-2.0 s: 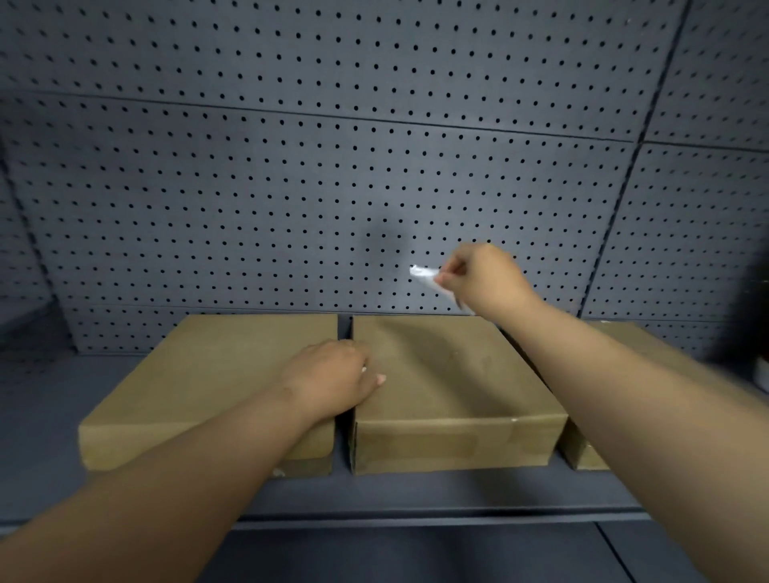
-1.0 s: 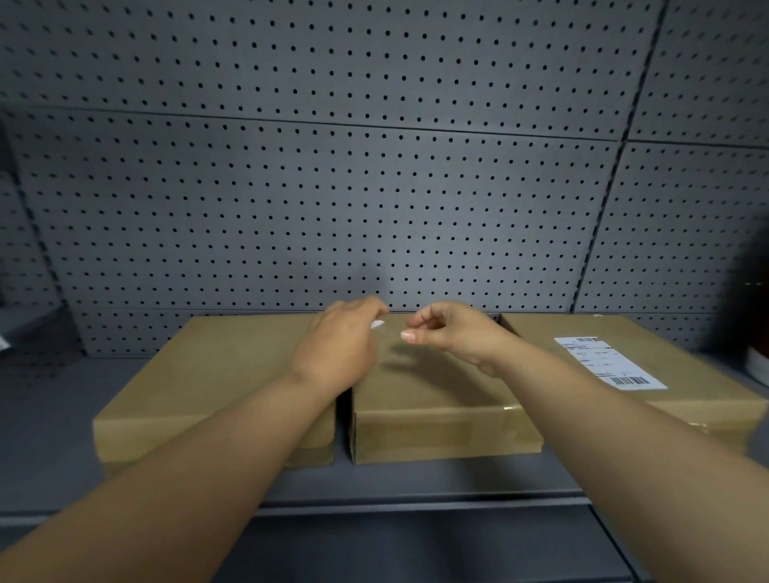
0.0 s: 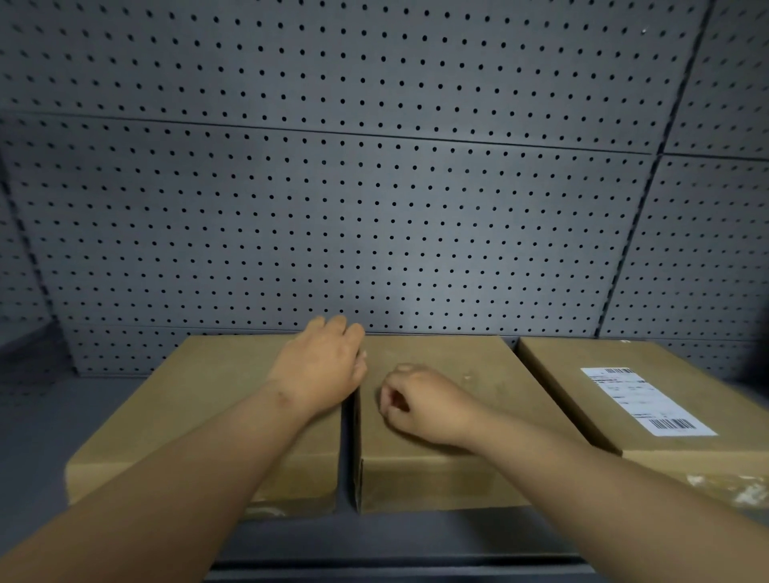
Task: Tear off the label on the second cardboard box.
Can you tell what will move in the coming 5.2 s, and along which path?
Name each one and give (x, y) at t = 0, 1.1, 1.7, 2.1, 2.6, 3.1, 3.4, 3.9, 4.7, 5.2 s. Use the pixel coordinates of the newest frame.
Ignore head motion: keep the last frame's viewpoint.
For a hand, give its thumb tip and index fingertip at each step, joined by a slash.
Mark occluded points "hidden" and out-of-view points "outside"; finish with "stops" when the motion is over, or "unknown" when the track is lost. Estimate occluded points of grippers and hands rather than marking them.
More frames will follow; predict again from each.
left hand: (364, 346)/(351, 342) (357, 335)/(347, 333) (357, 332)/(348, 331) (354, 338)/(345, 338) (358, 351)/(350, 346) (367, 354)/(358, 349) (364, 349)/(356, 347) (355, 340)/(346, 338) (342, 349)/(333, 347) (361, 357)/(350, 356)
right hand: (386, 403)/(385, 404) (411, 363)/(412, 368) (382, 371)/(383, 378) (414, 384)/(410, 385) (408, 403)/(403, 406) (411, 435)/(408, 438) (429, 408)/(425, 412) (385, 378)/(383, 382) (372, 418)/(369, 419) (408, 440)/(401, 440)

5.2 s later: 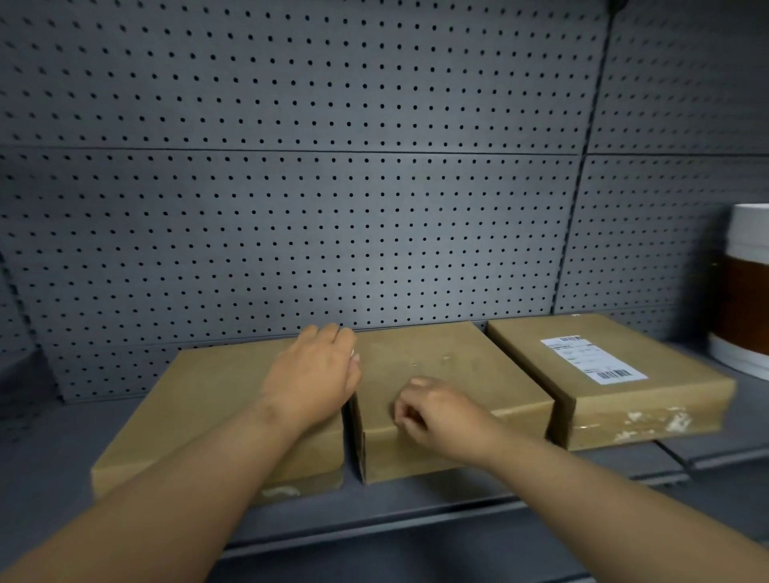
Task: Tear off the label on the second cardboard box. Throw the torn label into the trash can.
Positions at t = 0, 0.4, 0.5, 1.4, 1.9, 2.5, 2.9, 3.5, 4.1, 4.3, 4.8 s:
white paper shipping label: hidden (419, 336) (450, 329) outside outside outside hidden hidden hidden hidden hidden
left hand: (356, 344)/(346, 346) (413, 336)/(412, 337) (443, 327)/(444, 331) outside outside outside outside outside outside outside (719, 258)/(688, 281)
right hand: (403, 412)/(397, 414) (507, 359)/(500, 365) (523, 351)/(517, 357) outside outside outside outside outside outside outside outside

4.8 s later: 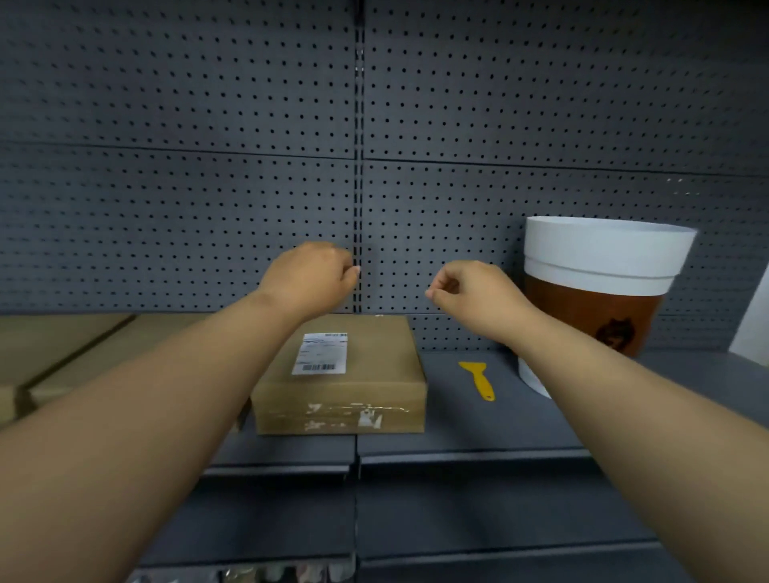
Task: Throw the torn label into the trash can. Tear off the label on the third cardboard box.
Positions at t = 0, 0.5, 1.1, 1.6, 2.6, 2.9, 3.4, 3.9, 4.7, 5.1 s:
left hand: (355, 259)/(336, 280) (264, 317)/(252, 333) (279, 344)/(279, 349) (285, 346)/(278, 358) stops
right hand: (426, 286)/(431, 295) (336, 335)/(337, 344) (329, 341)/(331, 355) (342, 330)/(342, 348) (350, 317)/(353, 335) (352, 318)/(354, 335) (353, 316)/(349, 333) (345, 330)/(342, 339) (343, 320)/(342, 325) (316, 317)/(317, 313)

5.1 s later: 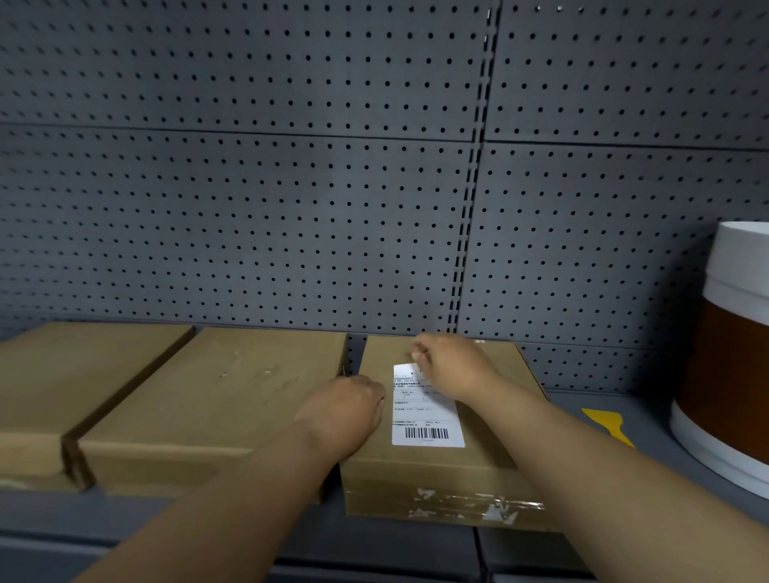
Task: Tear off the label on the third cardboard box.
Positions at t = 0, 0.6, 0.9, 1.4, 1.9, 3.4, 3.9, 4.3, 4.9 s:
white paper shipping label: (424, 409) (423, 420) (509, 316) (410, 359) (378, 332) hidden hidden hidden hidden
left hand: (378, 390)/(371, 398) (375, 390)/(371, 396) (373, 391)/(368, 398) (399, 322)/(397, 298) (412, 317)/(392, 317) (351, 364)/(354, 353) (357, 367)/(361, 356) (360, 372)/(366, 355) (360, 372)/(353, 364)
right hand: (414, 349)/(412, 341) (394, 381)/(391, 388) (559, 286)/(550, 294) (441, 311)/(430, 313) (429, 310)/(413, 294) (411, 416)/(414, 417) (412, 412)/(416, 415) (415, 409)/(423, 418) (406, 400)/(409, 401)

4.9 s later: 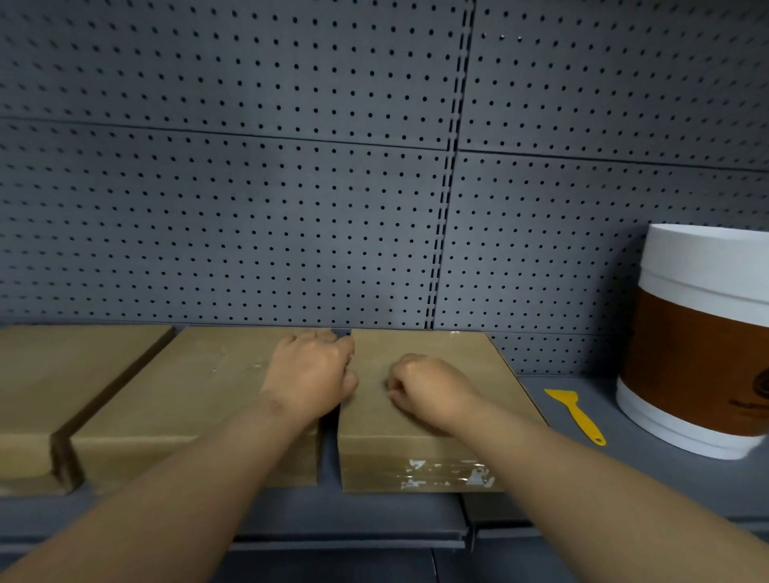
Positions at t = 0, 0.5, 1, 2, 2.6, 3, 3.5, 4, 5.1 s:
white paper shipping label: hidden (335, 365) hidden hidden hidden hidden hidden hidden (474, 305)
left hand: (353, 360)/(346, 353) (351, 358)/(337, 330) (332, 347)/(329, 336) (320, 344)/(315, 343) (329, 341)/(323, 343) (330, 352)/(323, 352) (319, 351)/(314, 353) (323, 352)/(321, 351) (471, 302)/(465, 311)
right hand: (395, 385)/(396, 385) (434, 352)/(432, 359) (419, 345)/(419, 356) (351, 360)/(351, 366) (443, 348)/(444, 362) (405, 358)/(405, 364) (432, 363)/(435, 372) (450, 379)/(454, 388) (584, 325)/(582, 334)

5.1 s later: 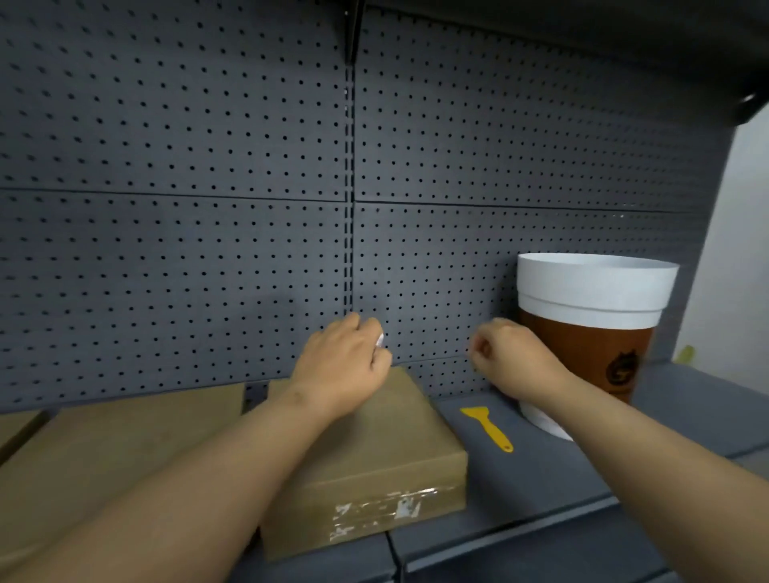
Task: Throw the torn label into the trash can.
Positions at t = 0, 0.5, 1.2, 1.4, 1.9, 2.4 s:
white paper shipping label: (380, 340) (576, 233) (599, 243) (591, 260) hidden hidden
left hand: (377, 338)/(373, 347) (568, 224)/(581, 213) (591, 238)/(599, 217) (585, 263)/(577, 252) (585, 275)/(576, 285) (598, 251)/(583, 263)
right hand: (475, 345)/(476, 353) (637, 217)/(633, 226) (649, 221)/(642, 228) (645, 221)/(638, 227) (635, 228)/(631, 236) (632, 227)/(628, 236)

